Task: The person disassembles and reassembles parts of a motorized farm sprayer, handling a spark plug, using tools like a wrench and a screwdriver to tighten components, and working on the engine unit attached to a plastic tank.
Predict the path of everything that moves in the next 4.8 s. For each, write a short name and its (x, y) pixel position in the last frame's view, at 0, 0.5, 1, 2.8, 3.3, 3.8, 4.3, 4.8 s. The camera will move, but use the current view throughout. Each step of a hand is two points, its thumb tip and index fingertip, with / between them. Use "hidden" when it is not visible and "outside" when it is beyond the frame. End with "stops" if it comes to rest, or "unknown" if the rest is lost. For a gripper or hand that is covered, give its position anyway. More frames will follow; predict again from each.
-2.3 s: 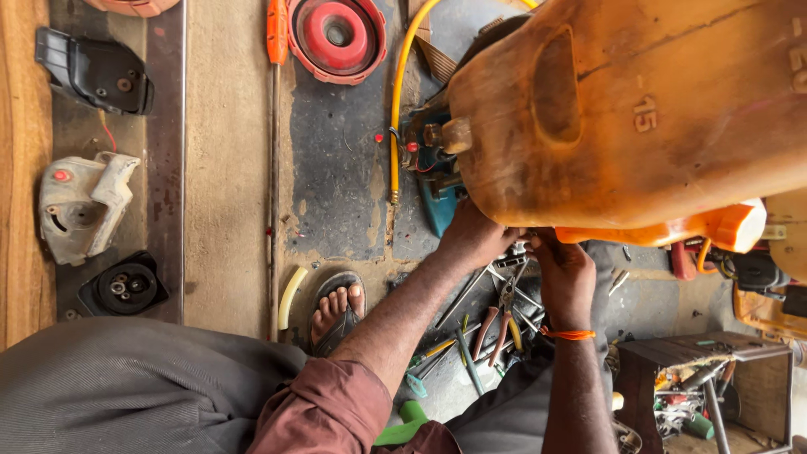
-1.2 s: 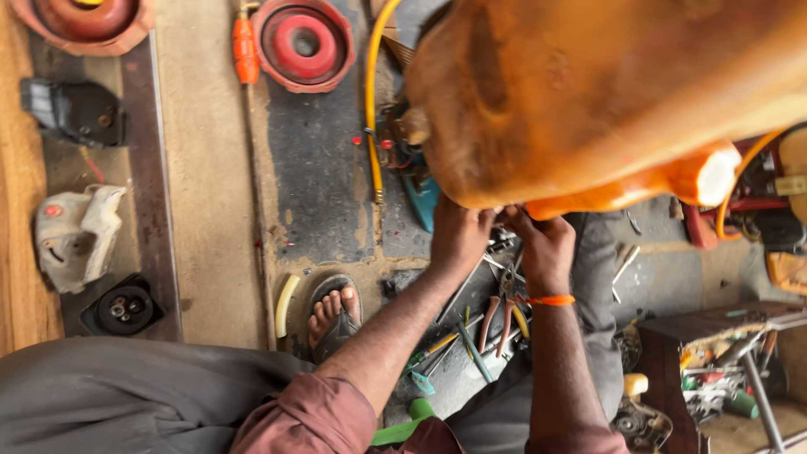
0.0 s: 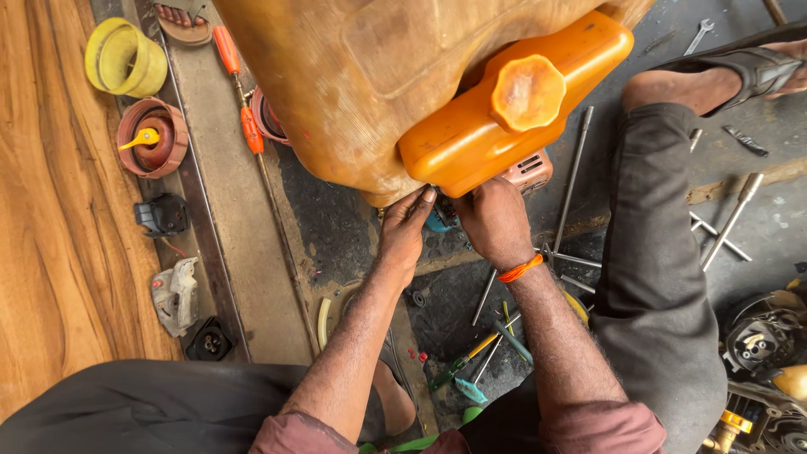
pink-handled pliers: hidden hidden hidden (574, 251) (463, 260) (458, 252) (457, 258) (449, 255)
left hand: (430, 193)/(436, 180) (423, 189)/(429, 185) (426, 194)/(422, 185) (444, 146)/(437, 149) (442, 164)/(441, 168) (441, 173)/(436, 172) (442, 177)/(433, 185) (440, 179)/(430, 187)
right hand: (455, 198)/(457, 187) (445, 195)/(452, 193) (448, 196)/(454, 190) (533, 258)/(535, 244) (462, 275)/(452, 258) (455, 262)/(443, 250) (451, 256)/(442, 253) (448, 256)/(436, 257)

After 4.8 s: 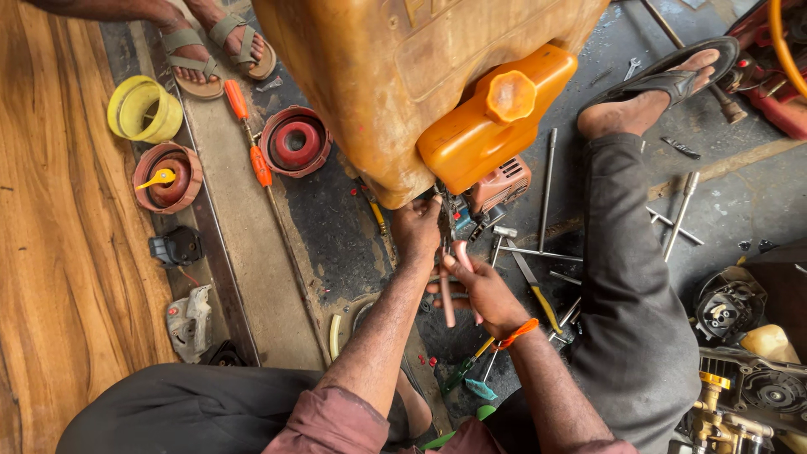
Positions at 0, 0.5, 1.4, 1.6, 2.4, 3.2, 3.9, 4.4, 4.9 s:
pink-handled pliers: (451, 260) (463, 254) (513, 281) (519, 274) (501, 284) stops
small black spark plug cap: hidden hidden hidden hidden (510, 235) (513, 202) hidden hidden hidden
left hand: (438, 194)/(430, 202) (436, 193)/(430, 199) (400, 229)/(396, 239) (366, 241)/(366, 248) (464, 207)/(447, 179) (474, 212)/(468, 190) (468, 211)/(466, 193) (464, 209)/(466, 194) (481, 215)/(474, 190)
right hand: (451, 258)/(440, 262) (464, 247)/(449, 263) (507, 293)/(519, 280) (470, 294)/(472, 277) (518, 230)/(503, 225) (496, 207)/(496, 197) (477, 204)/(479, 191) (471, 209)/(462, 195) (601, 219)/(578, 211)

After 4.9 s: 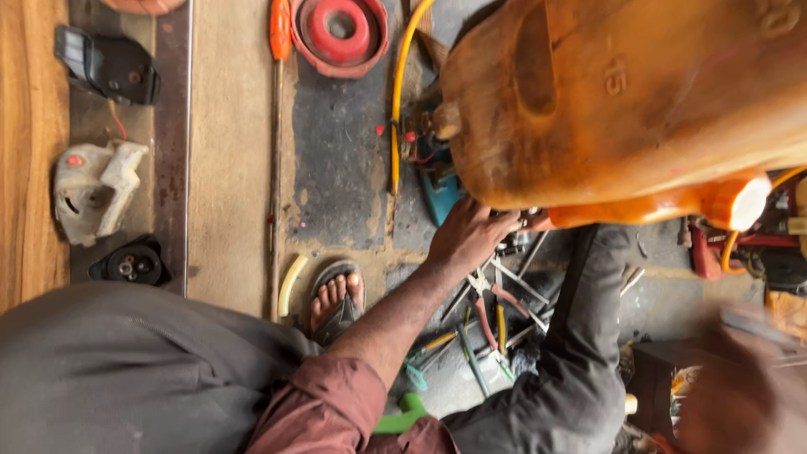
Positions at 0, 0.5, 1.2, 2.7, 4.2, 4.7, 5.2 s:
left hand: (507, 229)/(518, 205) (513, 232)/(515, 210) (510, 231)/(519, 207) (493, 225)/(520, 206) (493, 215)/(515, 200) (512, 215)/(508, 190) (514, 209)/(504, 181)
right hand: (691, 326)/(667, 305) (550, 235)/(562, 222) (541, 227)/(548, 216) (544, 225)/(555, 219) (537, 221)/(544, 210) (548, 219)/(554, 210) (539, 223)/(545, 207)

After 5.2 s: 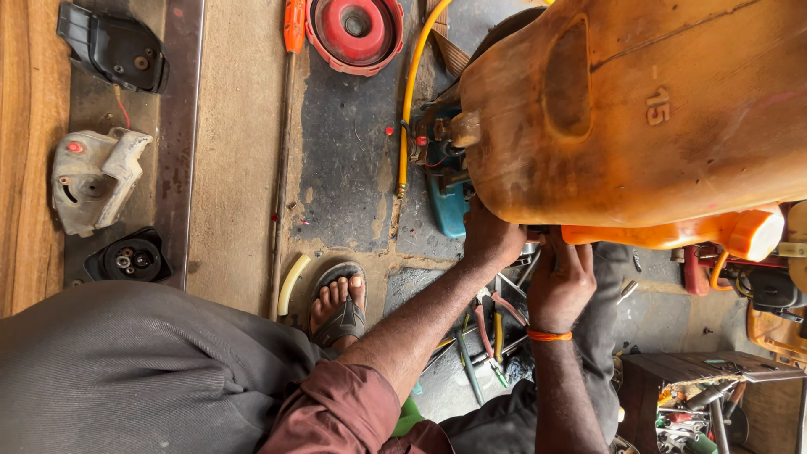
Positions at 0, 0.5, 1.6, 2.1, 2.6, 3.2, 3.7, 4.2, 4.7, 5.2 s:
black tape roll: hidden hidden hidden hidden hidden (588, 375) (525, 400) (501, 413) outside (541, 399)
left hand: (521, 220)/(512, 191) (489, 210)/(487, 201) (433, 352)/(428, 340) unknown
right hand: (548, 237)/(555, 221) (587, 299)/(608, 289) (571, 417)/(588, 416) (709, 412)/(707, 414) (638, 238)/(647, 232) (587, 397)/(583, 381) (490, 417)/(496, 394) (468, 421)/(494, 408) outside/(486, 446) (528, 417)/(553, 404)

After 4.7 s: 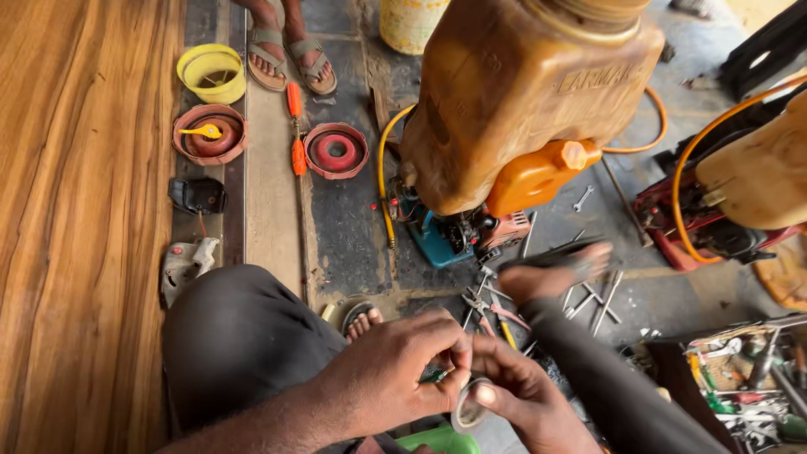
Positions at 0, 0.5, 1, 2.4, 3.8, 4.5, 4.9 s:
black tape roll: (470, 404) (516, 329) (519, 323) (458, 256) (496, 292) (505, 296) (480, 288)
left hand: (461, 382)/(454, 364) (509, 300)/(492, 302) (505, 309)/(496, 305) (453, 230)/(445, 239) (478, 282)/(471, 287) (473, 243)/(457, 241) (484, 233)/(464, 228)
right hand: (487, 397)/(470, 356) (511, 346)/(527, 331) (511, 333)/(525, 314) (464, 250)/(463, 249) (493, 299)/(501, 286) (510, 307)/(514, 298) (487, 294)/(491, 288)

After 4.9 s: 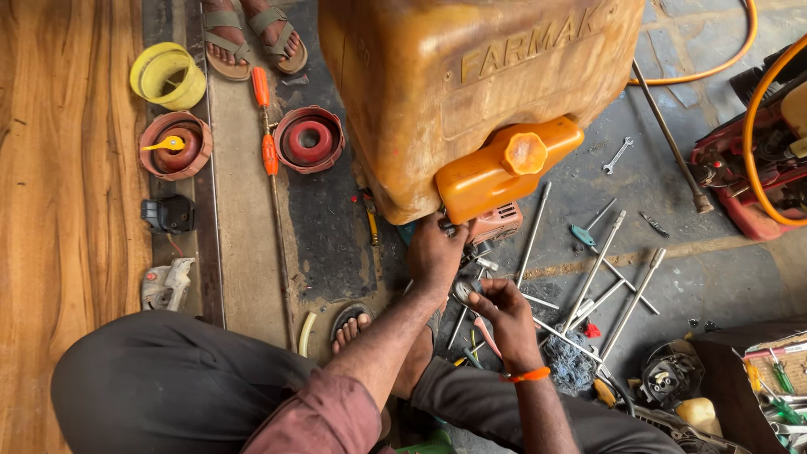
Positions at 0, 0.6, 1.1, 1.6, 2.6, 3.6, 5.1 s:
black tape roll: (465, 290) (435, 254) (437, 249) (442, 247) (451, 227) hidden hidden
left hand: (468, 226)/(447, 220) (432, 229)/(424, 226) (434, 227)/(424, 223) (436, 232)/(427, 253) (444, 233)/(436, 228) (423, 225)/(436, 221) (435, 199)/(426, 188)
right hand: (473, 298)/(480, 289) (436, 254)/(446, 249) (437, 252)/(447, 248) (441, 250)/(452, 248) (457, 222)/(474, 210) (443, 227)/(451, 216) (434, 237)/(435, 220)

